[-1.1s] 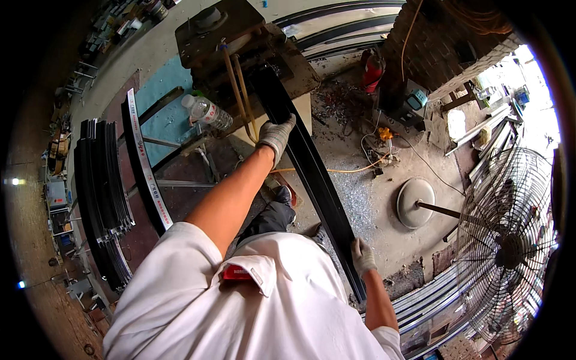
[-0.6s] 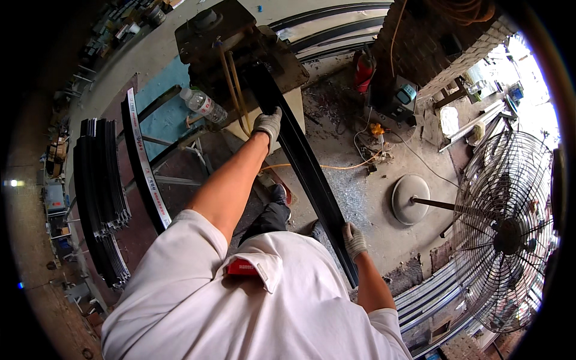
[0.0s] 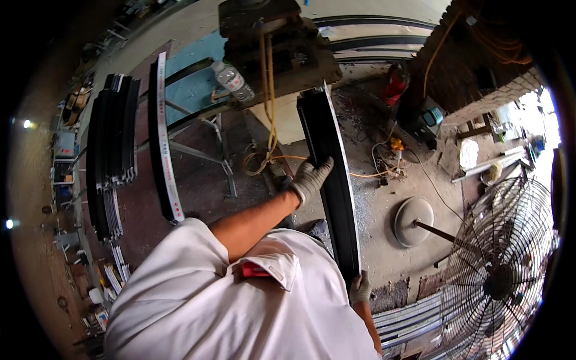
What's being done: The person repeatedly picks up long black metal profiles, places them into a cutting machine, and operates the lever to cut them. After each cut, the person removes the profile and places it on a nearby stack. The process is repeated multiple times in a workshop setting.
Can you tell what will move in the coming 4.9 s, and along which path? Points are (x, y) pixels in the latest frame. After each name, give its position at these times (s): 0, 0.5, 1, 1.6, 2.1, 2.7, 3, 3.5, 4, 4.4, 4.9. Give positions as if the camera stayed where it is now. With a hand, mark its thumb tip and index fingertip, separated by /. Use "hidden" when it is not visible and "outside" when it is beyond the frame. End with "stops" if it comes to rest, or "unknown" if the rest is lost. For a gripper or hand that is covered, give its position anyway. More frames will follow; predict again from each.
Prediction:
long black metal profile with white label strip: (333, 180) (302, 157) (255, 146) (189, 121) (163, 141) (165, 140) (165, 141) (170, 140) (161, 140) (154, 137) (153, 134)
left hand: (330, 158)/(328, 155) (332, 214)/(328, 200) (259, 164)/(259, 161) (192, 130)/(194, 130) (156, 150)/(159, 148) (152, 159)/(156, 157) (158, 153)/(158, 155) (163, 165)/(161, 163) (159, 167)/(157, 168) (145, 159)/(144, 164) (144, 160)/(142, 164)
right hand: (359, 274)/(358, 274) (363, 239)/(366, 239) (358, 249)/(360, 245) (236, 166)/(250, 174) (230, 187)/(234, 184) (325, 215)/(329, 223) (329, 218)/(330, 224) (332, 215)/(331, 221) (328, 213)/(328, 218) (335, 224)/(334, 229) (340, 225)/(338, 230)

